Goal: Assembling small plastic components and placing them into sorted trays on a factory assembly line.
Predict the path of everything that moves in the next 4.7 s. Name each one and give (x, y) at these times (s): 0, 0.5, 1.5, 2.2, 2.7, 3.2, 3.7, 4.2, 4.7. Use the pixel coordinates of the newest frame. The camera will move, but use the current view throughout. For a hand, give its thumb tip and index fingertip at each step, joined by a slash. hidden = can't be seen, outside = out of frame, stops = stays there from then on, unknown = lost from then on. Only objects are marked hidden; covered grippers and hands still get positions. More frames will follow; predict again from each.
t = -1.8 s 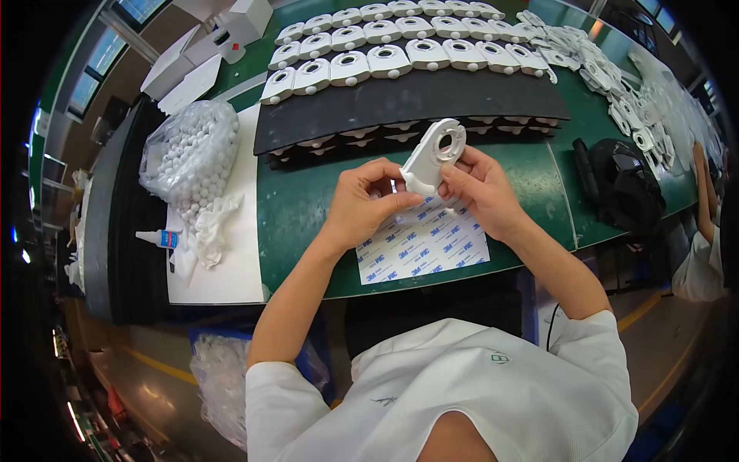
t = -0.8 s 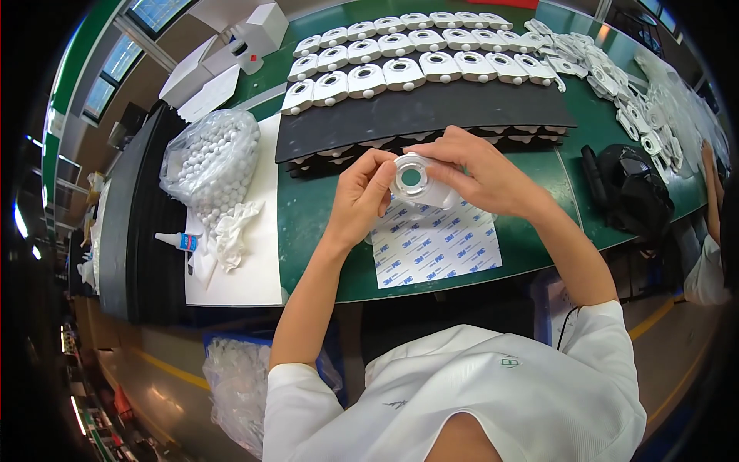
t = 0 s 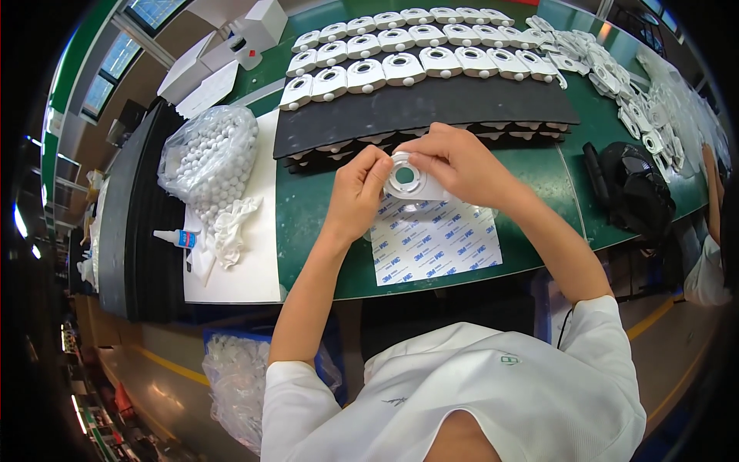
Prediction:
white plastic housing with round hole: (413, 180) (398, 179) (295, 133) stops
small white plastic ball: hidden hidden hidden hidden hidden hidden hidden (334, 175) (360, 175)
pile of white plastic housings: (612, 81) (612, 81) (612, 81) (612, 81) (612, 81) (627, 78) (605, 72) (581, 75) (587, 75)
left hand: (391, 162)/(390, 174) (369, 146)/(377, 165) (375, 155)/(389, 164) (355, 144)/(363, 181) (338, 152)/(340, 188) (301, 174)/(307, 202) (309, 167)/(315, 193) (330, 174)/(348, 174) (359, 178)/(383, 164)
right hand: (417, 162)/(406, 151) (406, 190)/(397, 174) (300, 117)/(306, 111) (305, 111)/(314, 109) (642, 100)/(660, 89) (668, 120)/(672, 132) (616, 80)/(616, 79) (661, 178)/(660, 144) (626, 139)/(619, 115)

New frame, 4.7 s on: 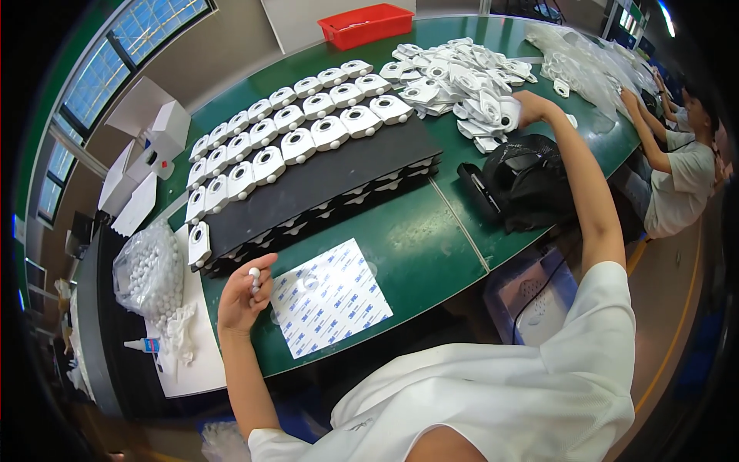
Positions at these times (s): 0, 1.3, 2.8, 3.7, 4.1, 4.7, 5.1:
white plastic housing with round hole: hidden (394, 242) (331, 233) (280, 247) (223, 239) (222, 231) (222, 231)
small white plastic ball: (254, 273) (268, 260) (293, 266) (245, 260) (227, 258) (225, 253) (223, 250)
pile of white plastic housings: (465, 84) (417, 108) stops
left hand: (252, 277)/(273, 256) (271, 260)/(275, 250) (305, 270)/(297, 257) (308, 280)/(284, 249) (271, 256)/(286, 245) (288, 275)/(295, 244) (280, 248)/(291, 251)
right hand: (522, 129)/(509, 109) (403, 254)/(395, 238) (338, 237)/(328, 230) (297, 249)/(287, 227) (223, 226)/(229, 215) (246, 204)/(248, 186) (477, 95)/(469, 77)

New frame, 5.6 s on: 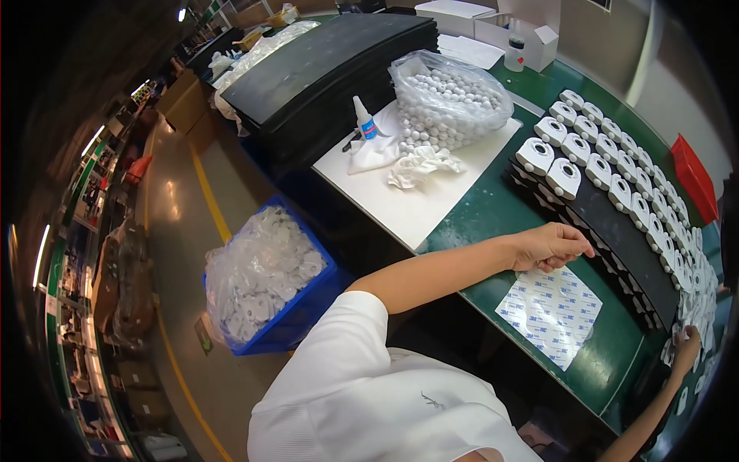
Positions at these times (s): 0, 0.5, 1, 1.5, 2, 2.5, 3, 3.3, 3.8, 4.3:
white plastic housing with round hole: hidden (701, 338) (615, 320) (619, 341) (588, 290) (575, 286) (576, 289) (608, 288) (604, 285) (601, 239)
small white plastic ball: hidden (590, 255) (581, 245) (579, 246) (581, 246) (581, 246) (583, 252) (583, 270) (580, 280) hidden
left hand: (587, 246)/(585, 259) (589, 258)/(588, 254) (576, 246)/(581, 238) (572, 249)/(578, 240) (576, 245)/(580, 241) (577, 246)/(581, 242) (576, 255)/(584, 244) (575, 277)/(582, 261) (568, 290)/(578, 272) (573, 287)/(580, 247)
right hand: (681, 337)/(689, 329) (700, 353)/(707, 346) (620, 340)/(621, 331) (616, 357)/(629, 344) (589, 305)/(590, 295) (579, 298)/(580, 291) (580, 300)/(583, 292) (604, 293)/(601, 281) (600, 293)/(597, 279) (608, 259)/(616, 233)

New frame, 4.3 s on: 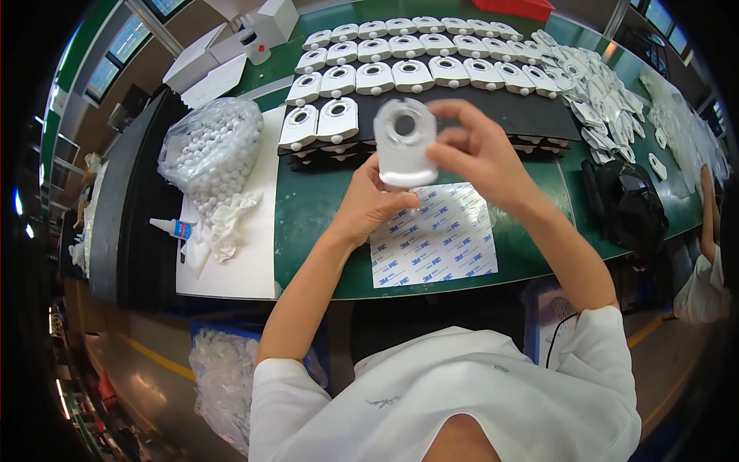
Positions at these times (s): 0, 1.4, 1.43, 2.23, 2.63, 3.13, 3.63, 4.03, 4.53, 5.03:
white plastic housing with round hole: (405, 142) (381, 112) stops
white plastic housing with round hole: hidden hidden hidden (621, 135) (465, 186) (441, 195) (444, 193) (469, 171) (461, 176) (429, 118)
small white plastic ball: hidden (397, 170) (398, 171) (404, 165) (401, 159) (399, 160) (408, 164) (430, 188) (430, 196) (430, 164)
left hand: (425, 205)/(407, 160) (398, 170)/(400, 154) (397, 174)/(400, 155) (404, 166)/(408, 164) (400, 164)/(404, 152) (396, 167)/(400, 149) (406, 172)/(408, 156) (428, 195)/(425, 187) (433, 207)/(419, 198) (404, 175)/(396, 161)
right hand: (433, 151)/(424, 118) (603, 148)/(611, 146) (602, 146)/(610, 144) (629, 144)/(634, 134) (483, 192)/(477, 181) (455, 199)/(453, 190) (457, 198)/(453, 186) (471, 179)/(461, 166) (463, 185)/(453, 172) (449, 124)/(443, 103)

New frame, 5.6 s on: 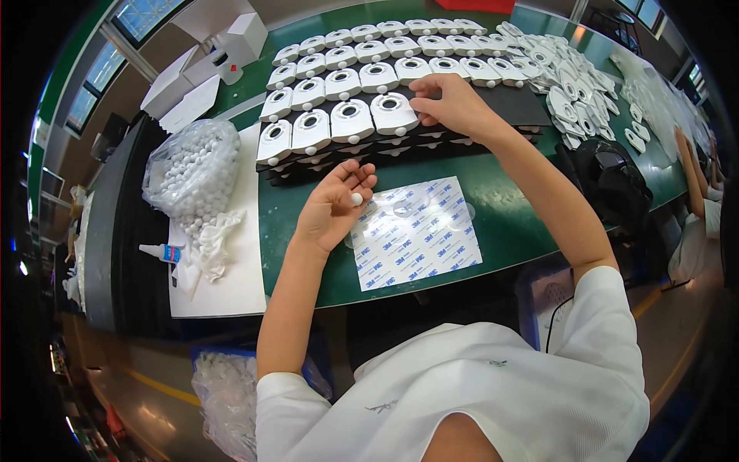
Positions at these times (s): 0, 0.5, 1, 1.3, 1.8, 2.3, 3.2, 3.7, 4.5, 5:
white plastic housing with round hole: hidden hidden (563, 125) (563, 122) (463, 168) (413, 196) (443, 164) (440, 166) (423, 180) (440, 105)
small white plastic ball: (356, 199) (373, 172) (372, 171) (376, 170) (367, 163) (375, 168) (394, 180) (401, 185) (434, 145) (451, 124)
left hand: (354, 196)/(359, 164) (368, 173)/(376, 167) (362, 173)/(371, 160) (371, 178)/(374, 162) (362, 165)/(371, 159) (372, 173)/(377, 159) (394, 189)/(393, 170) (406, 198)/(397, 182) (411, 219)/(390, 207) (396, 192)/(385, 193)
right hand: (414, 103)/(413, 92) (556, 98)/(557, 91) (554, 120)/(577, 118) (572, 129)/(576, 102) (482, 175)/(476, 157) (431, 197)/(424, 187) (449, 171)/(437, 159) (445, 175)/(434, 163) (437, 187)/(427, 168) (450, 96)/(445, 90)

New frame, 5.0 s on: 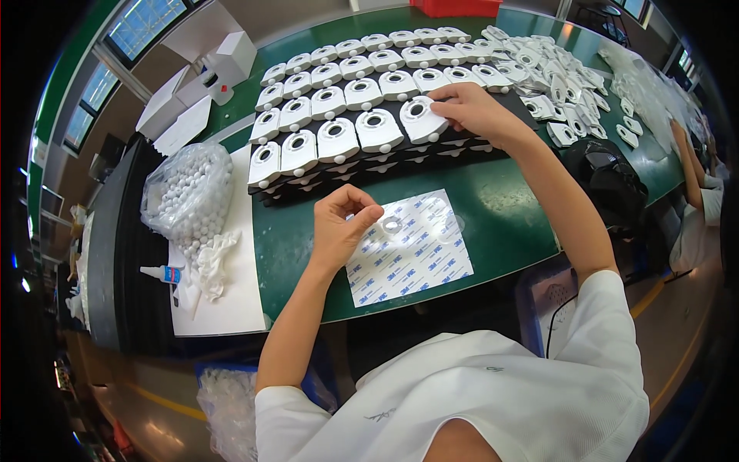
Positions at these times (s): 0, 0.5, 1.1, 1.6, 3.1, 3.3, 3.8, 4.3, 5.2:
white plastic housing with round hole: hidden hidden (525, 96) (560, 117) (398, 209) (399, 211) (399, 222) (449, 163) (431, 166)
handful of small white plastic balls: hidden hidden hidden hidden (213, 173) (295, 183) (340, 196) (371, 213) (377, 200)
left hand: (384, 209)/(373, 210) (370, 205)/(361, 204) (177, 175)/(168, 168) (197, 186)/(191, 188) (200, 135)/(215, 134) (282, 137)/(301, 147) (344, 161)/(355, 149) (395, 181)/(401, 163) (421, 210)/(402, 205)
right hand: (434, 108)/(429, 101) (490, 81)/(487, 74) (529, 116)/(532, 96) (559, 133)/(557, 123) (412, 211)/(407, 204) (415, 211)/(411, 204) (418, 217)/(412, 210) (452, 170)/(438, 160) (444, 181)/(433, 165)

